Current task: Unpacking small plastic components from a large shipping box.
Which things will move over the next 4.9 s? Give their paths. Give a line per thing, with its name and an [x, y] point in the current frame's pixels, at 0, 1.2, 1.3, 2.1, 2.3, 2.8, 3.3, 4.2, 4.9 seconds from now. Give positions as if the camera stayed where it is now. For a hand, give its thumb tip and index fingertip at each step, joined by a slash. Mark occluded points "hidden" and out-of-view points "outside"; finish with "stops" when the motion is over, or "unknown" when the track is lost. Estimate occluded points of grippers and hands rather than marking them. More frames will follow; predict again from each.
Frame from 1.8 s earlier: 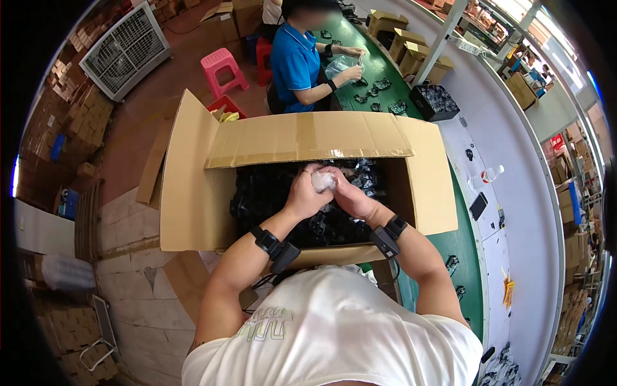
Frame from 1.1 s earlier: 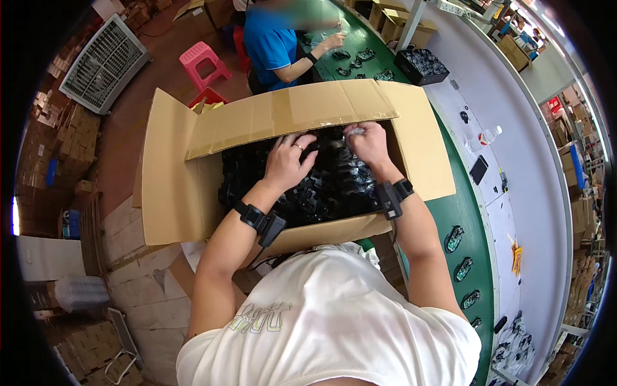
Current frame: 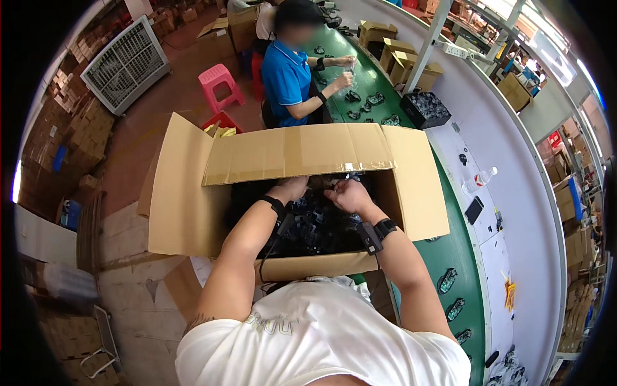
crumpled wad of clear plastic bags: hidden hidden hidden hidden hidden [324, 215] [324, 208] [329, 203] [361, 181]
left hand: [307, 180]/[304, 175] [284, 181]/[290, 184] [282, 178]/[287, 181] [276, 176]/[281, 172] [277, 179]/[280, 174] [304, 196]/[301, 194] [314, 207]/[310, 196] [330, 211]/[331, 193] [329, 200]/[340, 191]
right hand: [325, 194]/[336, 198] [321, 200]/[322, 204] [322, 200]/[323, 204] [322, 197]/[322, 194] [324, 193]/[324, 191] [318, 207]/[311, 205] [318, 198]/[313, 195] [335, 186]/[310, 178] [358, 186]/[350, 173]

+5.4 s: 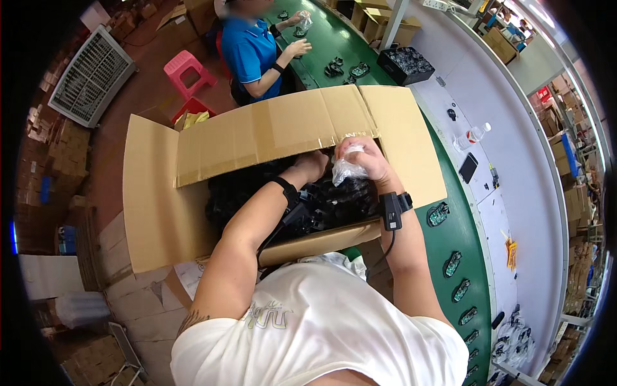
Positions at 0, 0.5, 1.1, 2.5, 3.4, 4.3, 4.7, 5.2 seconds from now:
crumpled wad of clear plastic bags: [348, 168] [321, 186] [321, 171] [308, 166] [336, 156] [298, 189] [311, 187] [320, 199]
small clear plastic bag: hidden [295, 185] [293, 173] [279, 174] [322, 158] hidden hidden hidden
left hand: [322, 169]/[321, 165] [284, 187]/[282, 185] [269, 177]/[277, 179] [256, 171]/[258, 171] [299, 165]/[306, 157] [294, 183]/[301, 173] [279, 210]/[277, 200] [278, 212]/[272, 204]
right hand: [345, 155]/[344, 160] [307, 183]/[304, 168] [310, 170]/[312, 171] [301, 163]/[300, 160] [332, 161]/[326, 149] [293, 195]/[278, 174] [311, 190]/[308, 186] [307, 197]/[316, 194]

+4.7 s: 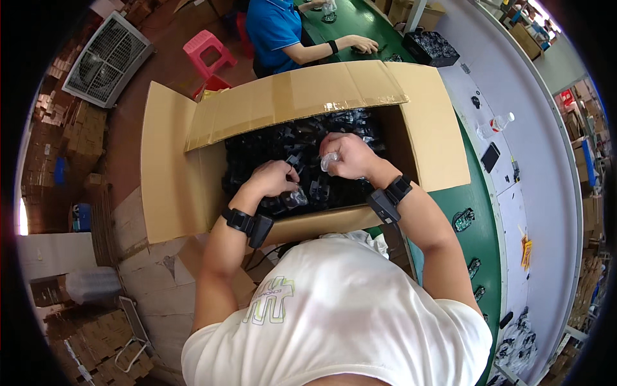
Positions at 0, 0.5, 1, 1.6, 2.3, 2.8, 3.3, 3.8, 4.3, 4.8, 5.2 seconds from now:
crumpled wad of clear plastic bags: [330, 161] [338, 175] [334, 167] [330, 174] [341, 183] [350, 179] [344, 156] [339, 181] [331, 168] [323, 164] [343, 154]
small clear plastic bag: [294, 197] [295, 195] [304, 162] [294, 183] [321, 189] [318, 188] [293, 167] [275, 155] [291, 161] [283, 164] [305, 137]
left hand: [296, 185]/[295, 174] [295, 186]/[289, 179] [293, 149]/[295, 150] [297, 153]/[297, 158] [316, 184]/[314, 188] [302, 181]/[311, 171] [290, 149]/[299, 140] [261, 122]/[271, 110] [271, 132]/[279, 123] [261, 137]/[263, 127] [291, 173]/[287, 162]
right hand: [330, 165]/[327, 160] [326, 172]/[335, 169] [324, 161]/[330, 163] [323, 172]/[309, 160] [336, 185]/[344, 182] [351, 175]/[339, 169] [353, 154]/[341, 144] [342, 177]/[335, 169] [335, 160]/[329, 153] [330, 160]/[323, 149] [342, 140]/[338, 139]

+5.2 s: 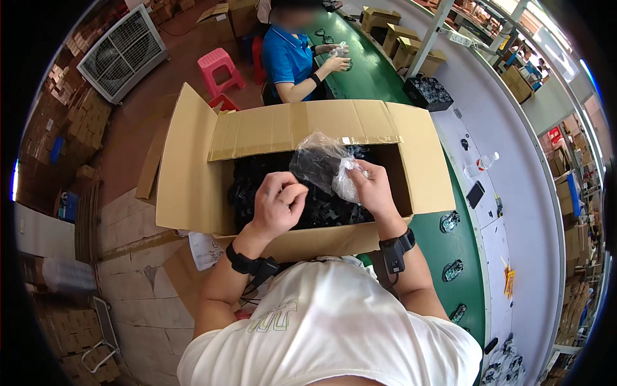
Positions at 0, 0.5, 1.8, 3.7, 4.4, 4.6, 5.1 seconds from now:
crumpled wad of clear plastic bags: [347, 181] [371, 195] [350, 176] [217, 296] [197, 273] [194, 271] [209, 261]
small clear plastic bag: [319, 161] [335, 193] [331, 157] hidden hidden hidden hidden
left hand: [301, 193]/[301, 181] [322, 187]/[329, 177] [320, 170]/[319, 163] [241, 321]/[238, 316] [206, 295]/[206, 286] [196, 285]/[187, 264] [210, 268]/[208, 254]
right hand: [348, 168]/[344, 168] [378, 179]/[366, 175] [357, 151]/[337, 148] [223, 287]/[212, 281] [206, 277]/[198, 260] [201, 273]/[197, 261] [212, 262]/[212, 255]

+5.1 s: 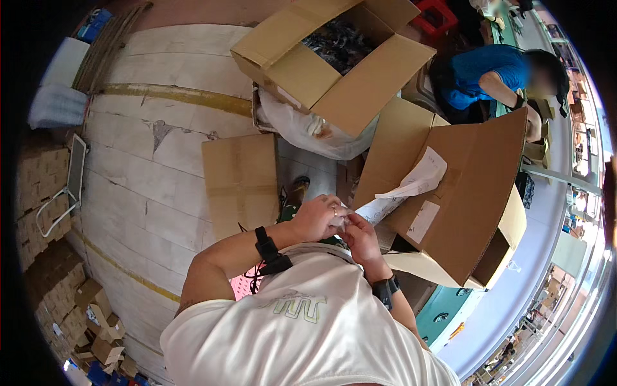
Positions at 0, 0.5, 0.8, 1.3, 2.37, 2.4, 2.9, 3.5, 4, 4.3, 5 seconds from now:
left hand: [336, 228]/[346, 214] [320, 129]/[314, 126] [335, 116]/[333, 114] [330, 138]/[329, 132] [477, 272]/[482, 262] [476, 265]/[480, 255] [469, 225]/[470, 213] [463, 216]/[473, 203] [454, 220]/[449, 193] [459, 197]/[455, 175] [466, 209]/[470, 201]
right hand: [346, 225]/[339, 210] [348, 240]/[345, 229] [354, 255]/[350, 249] [354, 260]/[349, 258] [427, 290]/[423, 289] [433, 292]/[429, 290] [475, 220]/[481, 212] [461, 224]/[459, 218] [454, 239]/[452, 221] [456, 227]/[457, 214] [479, 210]/[467, 207]

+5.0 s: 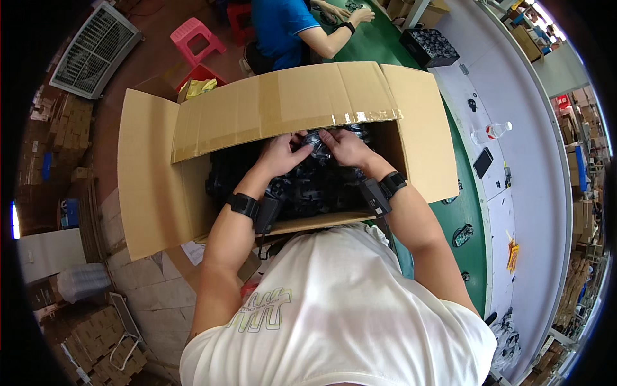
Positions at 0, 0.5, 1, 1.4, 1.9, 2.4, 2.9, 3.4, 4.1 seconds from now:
small clear plastic bag: [315, 145] [302, 146] [307, 144] [312, 160] [307, 139] [326, 140] [334, 144] [353, 166] [352, 170]
left hand: [304, 147]/[305, 135] [294, 133]/[292, 122] [287, 146]/[284, 152] [307, 142]/[309, 132] [293, 129]/[295, 126] [293, 160]/[280, 147] [293, 150]/[296, 143] [289, 153]/[288, 144] [299, 133]/[304, 129]
right hand: [318, 131]/[321, 140] [316, 130]/[316, 137] [329, 130]/[328, 121] [319, 138]/[317, 133] [329, 124]/[327, 118] [333, 120]/[332, 121] [343, 122]/[345, 117] [344, 139]/[342, 133] [327, 135]/[326, 129]

